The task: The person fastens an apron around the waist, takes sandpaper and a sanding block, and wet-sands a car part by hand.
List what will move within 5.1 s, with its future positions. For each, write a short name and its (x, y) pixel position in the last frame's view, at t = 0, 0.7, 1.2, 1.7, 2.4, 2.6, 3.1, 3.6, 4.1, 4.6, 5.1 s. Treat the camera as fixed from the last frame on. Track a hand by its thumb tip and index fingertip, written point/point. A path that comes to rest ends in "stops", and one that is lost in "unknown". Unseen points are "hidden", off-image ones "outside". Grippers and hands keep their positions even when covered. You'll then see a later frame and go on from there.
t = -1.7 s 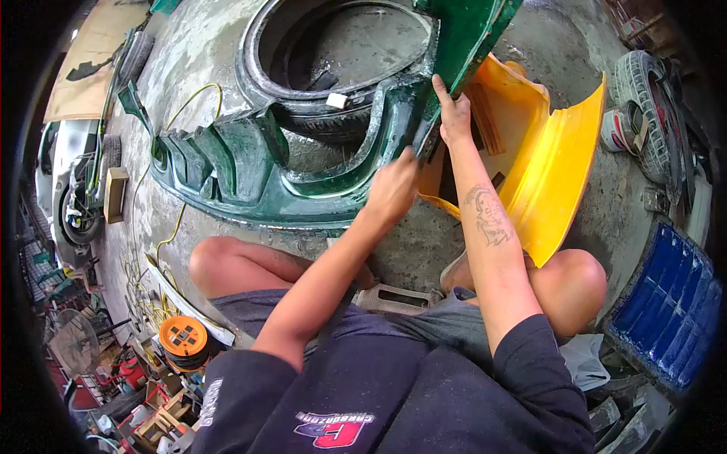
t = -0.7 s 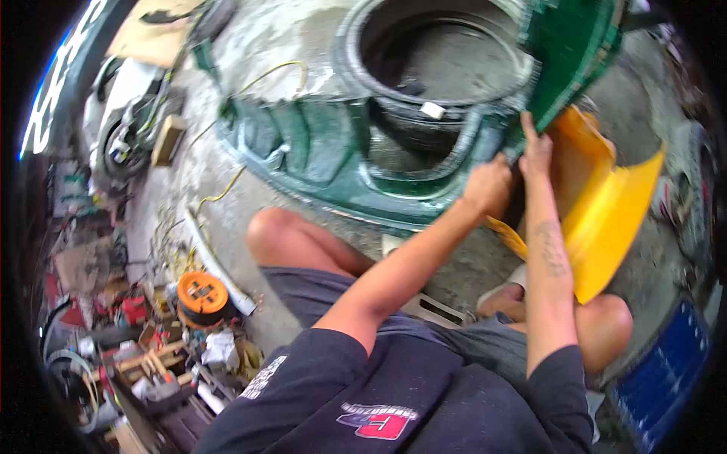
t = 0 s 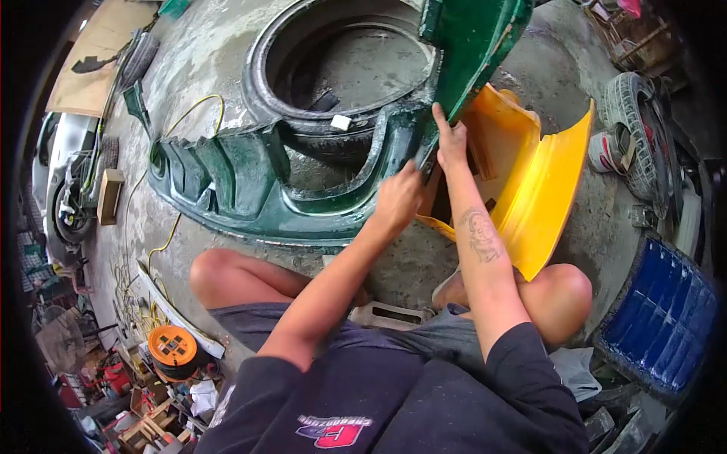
green car bumper diffuser: (278, 210) (279, 211) (282, 213) (270, 210) (240, 209) stops
black sanding block: (417, 151) (404, 175) (419, 150) (327, 155) (271, 158) (261, 163) (250, 176) (249, 179) (230, 189) hidden hidden
left hand: (414, 189)/(415, 184) (401, 210)/(403, 206) (416, 186)/(416, 181) (328, 162)/(326, 154) (270, 171)/(271, 160) (258, 176)/(257, 166) (250, 191)/(248, 176) (250, 196)/(248, 182) (232, 203)/(228, 190) (244, 200)/(242, 187) (312, 229)/(313, 222)
right hand: (439, 104)/(440, 101) (436, 106)/(437, 103) (436, 105)/(438, 102) (440, 105)/(440, 102) (440, 178)/(446, 178) (461, 162)/(455, 171) (357, 221)/(367, 192) (329, 266)/(332, 227) (349, 264)/(340, 235) (320, 278)/(311, 264) (372, 145)/(371, 136)

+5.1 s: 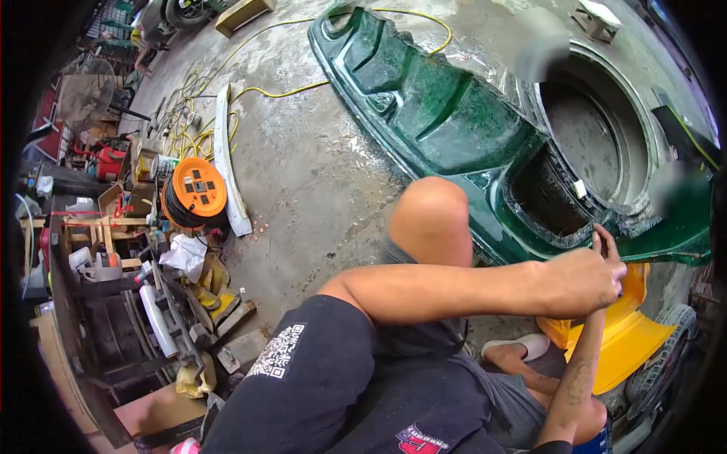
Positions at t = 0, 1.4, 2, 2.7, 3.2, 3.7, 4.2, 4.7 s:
small white soap bar: (580, 188) (580, 188) (604, 245) (614, 238) (615, 239) (621, 234) (622, 247) (612, 257)
left hand: (603, 297)/(598, 288) (617, 258)/(628, 247) (622, 261)/(632, 250) (619, 267)/(629, 256) stops
right hand: (595, 235)/(596, 227) (572, 193)/(586, 190) (601, 247)/(611, 247) (616, 244)/(617, 243) (612, 240)/(619, 242) (616, 238)/(625, 235) (617, 246)/(625, 248) (612, 247)/(614, 252)

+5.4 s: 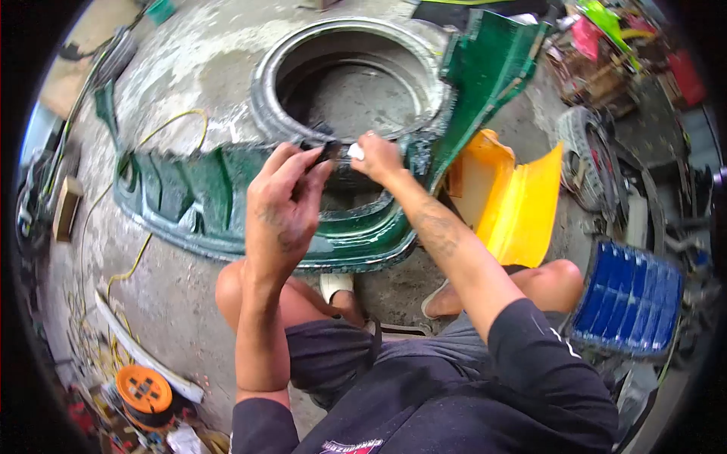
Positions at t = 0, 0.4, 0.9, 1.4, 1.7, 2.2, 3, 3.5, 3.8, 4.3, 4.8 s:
black sanding block: (323, 153) (327, 167) (373, 173) (385, 175) (390, 178) (448, 220) (443, 234) (427, 232) (428, 237) (435, 226) (440, 226)
dark sandpaper piece: hidden hidden hidden hidden (456, 207) (477, 229) (444, 251) (446, 233) (445, 235) (445, 226) (453, 228)
left hand: (324, 168)/(320, 155) (329, 180)/(326, 165) (373, 183)/(372, 167) (382, 186)/(381, 174) (387, 188)/(387, 175) (444, 227)/(439, 221) (449, 239)/(446, 228) (449, 241)/(439, 222) (447, 247)/(441, 231) (450, 237)/(440, 204) (460, 235)/(448, 212)
right hand: (353, 159)/(363, 144) (449, 175)/(456, 173) (439, 224)/(440, 219) (438, 222)/(444, 216) (451, 210)/(460, 212) (484, 216)/(493, 205) (452, 229)/(443, 229) (461, 221)/(458, 221) (465, 220)/(463, 218) (460, 222)/(456, 226) (465, 228)/(460, 225)

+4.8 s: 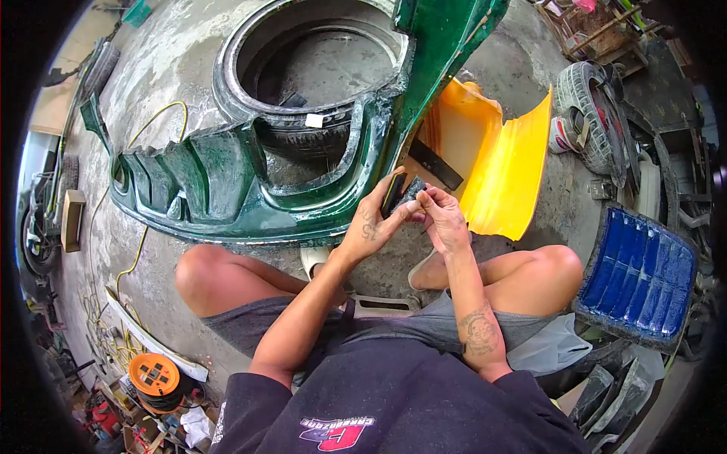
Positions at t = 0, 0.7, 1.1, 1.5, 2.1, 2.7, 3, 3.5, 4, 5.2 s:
black sanding block: (392, 193) (388, 186) (392, 185) (386, 212) (373, 200) (385, 219) (388, 222) (384, 216) (397, 213) (399, 224)
dark sandpaper piece: (410, 194) (403, 201) (403, 194) (402, 197) (407, 198) (400, 200) (401, 201) (394, 204) (408, 199) (404, 199)
left hand: (415, 203)/(404, 176) (395, 188)/(392, 188) (399, 192)/(395, 178) (390, 184)/(395, 186) (371, 172)/(379, 162) (396, 192)/(387, 168) (398, 192)/(389, 169) (390, 193)/(386, 172) (415, 191)/(411, 169) (415, 198)/(408, 167)
right hand: (425, 194)/(421, 191) (424, 190)/(416, 189) (423, 189)/(416, 188) (415, 187)/(414, 184) (419, 191)/(421, 184) (405, 197)/(407, 191) (410, 195)/(409, 191) (401, 195)/(403, 192) (420, 192)/(418, 188) (426, 191)/(420, 192)

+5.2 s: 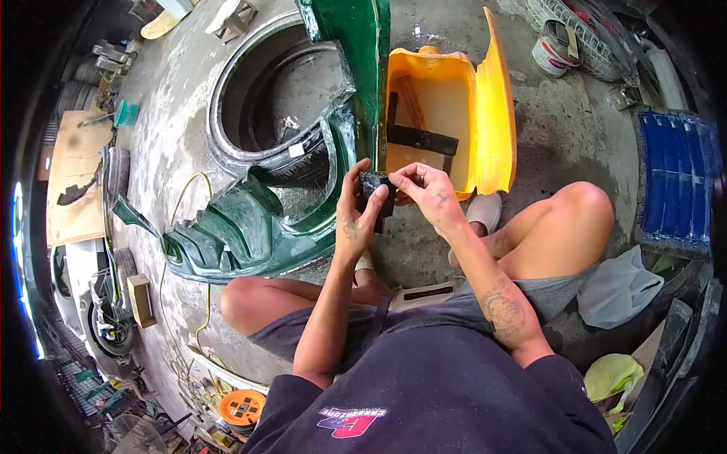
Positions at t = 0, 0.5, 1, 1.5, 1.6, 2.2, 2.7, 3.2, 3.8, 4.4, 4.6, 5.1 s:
black sanding block: (378, 218) (376, 212) (374, 211) (366, 210) (376, 215) (404, 215) (380, 180) (360, 151) (343, 161) hidden hidden hidden
dark sandpaper piece: (376, 193) (377, 198) (377, 194) (373, 195) (381, 200) (395, 184) (375, 162) (358, 144) (341, 158) hidden hidden hidden
left hand: (382, 189)/(368, 162) (372, 184)/(365, 165) (372, 182)/(371, 163) (356, 182)/(365, 167) (373, 182)/(380, 167) (408, 180)/(399, 160) (440, 141)/(431, 131) (374, 147)/(359, 137) (349, 167)/(334, 155) (352, 140)/(343, 131) (346, 125)/(338, 117) (347, 144)/(339, 141)
right hand: (394, 176)/(394, 179) (386, 183)/(390, 179) (382, 183)/(386, 177) (381, 184)/(377, 176) (388, 183)/(381, 175) (412, 167)/(410, 172) (440, 139)/(449, 127) (422, 140)/(429, 128) (366, 76)/(375, 84) (370, 82)/(379, 85) stops

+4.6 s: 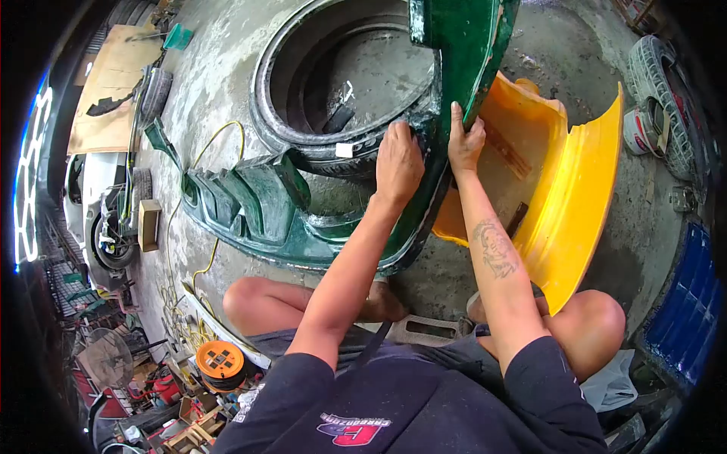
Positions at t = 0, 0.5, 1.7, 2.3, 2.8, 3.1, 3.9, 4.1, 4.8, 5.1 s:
black sanding block: hidden hidden hidden (416, 147) (426, 128) (426, 131) (408, 122) (407, 164) (411, 154) (410, 161)
dark sandpaper piece: hidden hidden hidden (416, 143) (426, 124) (427, 126) (407, 118) (407, 161) (411, 150) (409, 157)
left hand: (410, 147)/(404, 135) (404, 170)/(397, 163) (418, 143)/(415, 137) (416, 150)/(415, 134) (423, 143)/(422, 124) (424, 144)/(425, 129) (409, 132)/(399, 117) (411, 161)/(398, 146) (413, 158)/(406, 142) (412, 164)/(403, 147)

